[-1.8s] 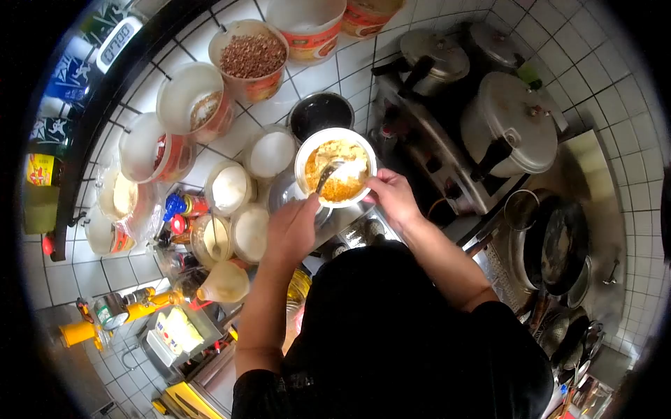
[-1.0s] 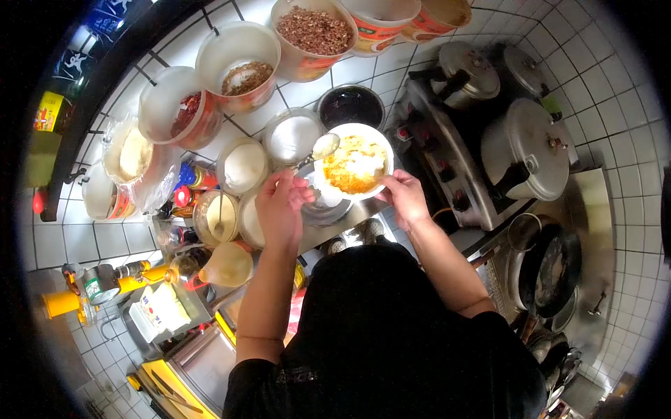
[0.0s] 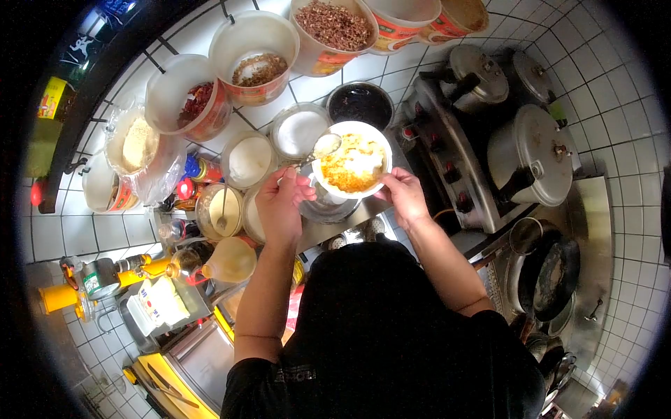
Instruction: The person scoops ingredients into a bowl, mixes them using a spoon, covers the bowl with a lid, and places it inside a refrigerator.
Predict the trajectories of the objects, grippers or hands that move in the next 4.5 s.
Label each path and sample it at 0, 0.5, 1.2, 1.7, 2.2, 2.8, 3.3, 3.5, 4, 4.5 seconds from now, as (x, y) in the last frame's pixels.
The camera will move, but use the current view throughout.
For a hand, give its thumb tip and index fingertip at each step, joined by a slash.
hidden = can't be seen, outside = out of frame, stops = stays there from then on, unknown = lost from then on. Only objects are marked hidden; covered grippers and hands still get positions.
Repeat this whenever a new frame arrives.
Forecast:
white bowl of yellow seasoning mixture: (352, 159) (402, 169) (387, 179) stops
metal spoon: (315, 155) (346, 154) (376, 168) (383, 174) (380, 177) hidden hidden hidden hidden hidden
left hand: (289, 170)/(296, 168) (319, 164)/(326, 164) (360, 168)/(362, 171) (371, 172)/(374, 177) (369, 176)/(372, 179) (376, 197)/(379, 181) (376, 197)/(381, 181) (376, 196)/(380, 182) (372, 204)/(375, 194) (377, 205)/(382, 194)
right hand: (381, 174)/(378, 177) (423, 187)/(427, 196) (403, 193)/(398, 197) (390, 207)/(392, 174) (386, 205)/(386, 175) (392, 205)/(399, 179) (387, 201)/(393, 173) (390, 205)/(394, 175) (401, 199)/(403, 167) (393, 203)/(384, 175)

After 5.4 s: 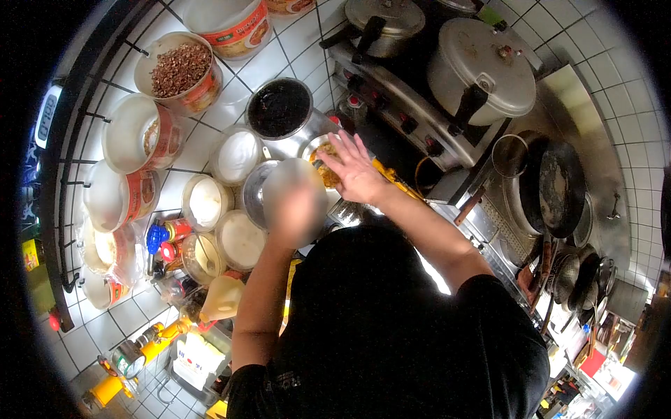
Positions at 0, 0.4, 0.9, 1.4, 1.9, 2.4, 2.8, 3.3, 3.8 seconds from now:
metal spoon: hidden (319, 161) (244, 192) (192, 217) (206, 198) (206, 207) stops
left hand: (316, 200)/(314, 192) (317, 201)/(315, 194) (279, 197)/(287, 196) (190, 222)/(198, 222) (204, 200)/(211, 200) (197, 219)/(197, 217) (193, 222)/(196, 220) stops
right hand: (339, 183)/(320, 152) (350, 180)/(332, 153) (333, 182)/(327, 156) (330, 189)/(325, 163) (340, 187)/(338, 163) (334, 188)/(332, 163) (331, 189)/(327, 164) stops

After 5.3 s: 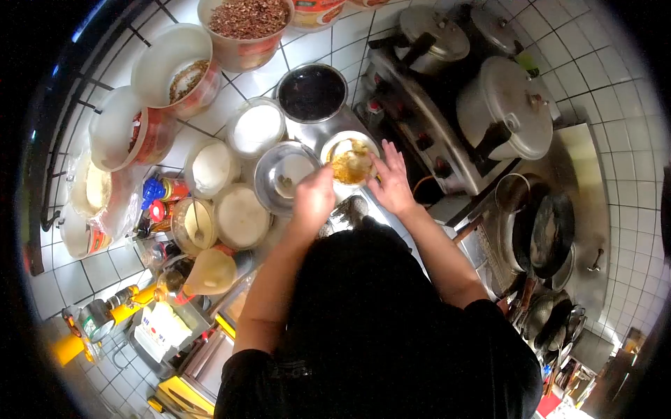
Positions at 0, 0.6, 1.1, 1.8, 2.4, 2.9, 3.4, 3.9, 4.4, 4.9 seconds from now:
white bowl of yellow seasoning mixture: (350, 159) (350, 159) (350, 159) (350, 159) (350, 159) (350, 159) (350, 159) (352, 163) (366, 189) (348, 284)
metal spoon: (344, 168) (260, 165) (205, 166) (210, 166) (206, 173) (306, 167) (331, 162) (318, 186) (331, 248) (326, 369)
left hand: (328, 175)/(331, 162) (261, 156)/(267, 154) (200, 176)/(207, 174) (201, 171)/(207, 170) (202, 181)/(205, 180) (300, 177)/(303, 172) (319, 183)/(321, 173) (305, 204)/(309, 194) (324, 267)/(326, 256) (332, 379)/(329, 372)
right hand: (370, 177)/(372, 153) (372, 168)/(381, 143) (376, 169)/(383, 145) (378, 171)/(385, 147) (377, 172)/(383, 148) (377, 170)/(386, 146) (370, 165)/(386, 150) (363, 174)/(388, 157) (385, 195)/(401, 169) (366, 274)/(356, 247)

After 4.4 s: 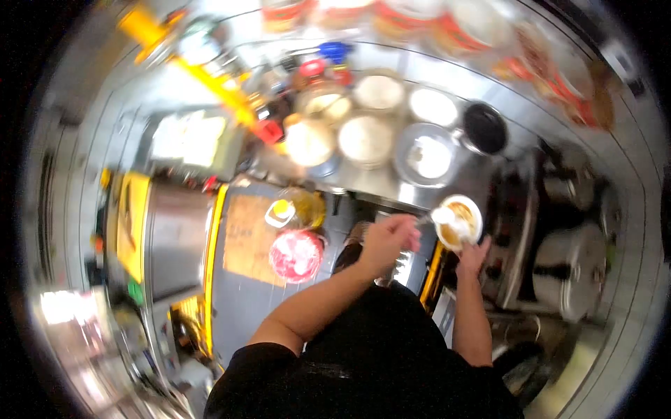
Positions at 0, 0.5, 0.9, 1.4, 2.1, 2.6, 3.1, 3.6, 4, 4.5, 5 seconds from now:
white bowl of yellow seasoning mixture: (458, 222) (373, 270) (256, 306) (206, 321) (147, 265) (129, 215) (123, 202) stops
metal spoon: (430, 219) (293, 304) (213, 363) (182, 372) (126, 300) (110, 249) (107, 221) (112, 208) (109, 211) stops
left hand: (411, 224)/(417, 221) (283, 317)/(288, 310) (213, 372)/(215, 368) (187, 384)/(188, 380) (127, 314)/(129, 311) (109, 259)/(111, 257) (105, 230)/(107, 228) (108, 217)/(111, 215) (105, 218)/(107, 217) stops
right hand: (465, 239)/(488, 236) (394, 276)/(410, 251) (271, 312)/(272, 283) (214, 322)/(206, 298) (152, 264)/(152, 241) (134, 214)/(134, 196) (126, 198)/(129, 182) (133, 133)/(133, 120) (135, 126)/(138, 115) (142, 140)/(142, 142) (143, 139)/(144, 140)

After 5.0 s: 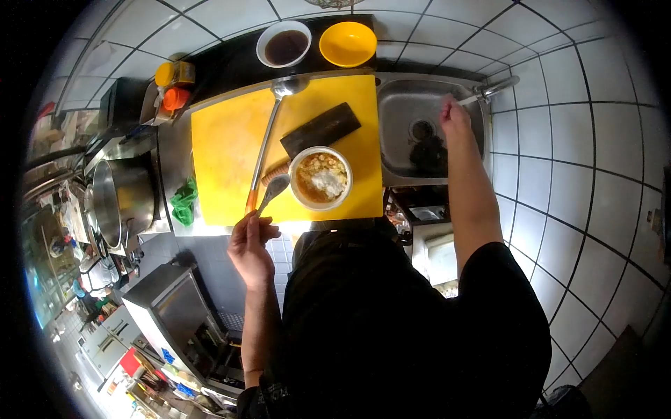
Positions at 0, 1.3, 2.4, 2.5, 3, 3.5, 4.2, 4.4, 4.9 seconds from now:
metal spoon: (269, 195) (277, 198) (306, 179) (310, 178) (326, 181) (321, 172) (312, 167) (332, 177) (312, 185)
left hand: (251, 220)/(255, 212) (265, 223)/(267, 216) (307, 195)/(308, 192) (309, 196)/(310, 192) (316, 196)/(316, 196) (313, 187)/(310, 187) (314, 182)/(313, 185) (321, 197)/(320, 195) (303, 198)/(301, 199)
right hand: (447, 97)/(446, 99) (506, 102)/(508, 104) (347, 180)/(350, 180) stops

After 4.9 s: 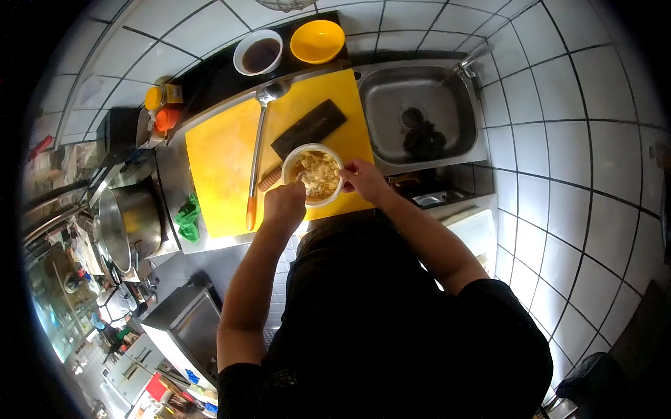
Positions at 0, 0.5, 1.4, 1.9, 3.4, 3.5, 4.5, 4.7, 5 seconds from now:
metal spoon: (304, 181) (304, 182) (313, 184) (319, 180) (312, 189) (315, 186) (318, 180) (313, 184) (311, 185)
right hand: (340, 172)/(344, 172) (340, 182)/(343, 177) (339, 157)/(342, 160) (342, 177)/(343, 182) (339, 179)/(342, 181) (338, 190)/(339, 188) (474, 74)/(471, 74) (474, 76)/(472, 76) (485, 75)/(481, 74)

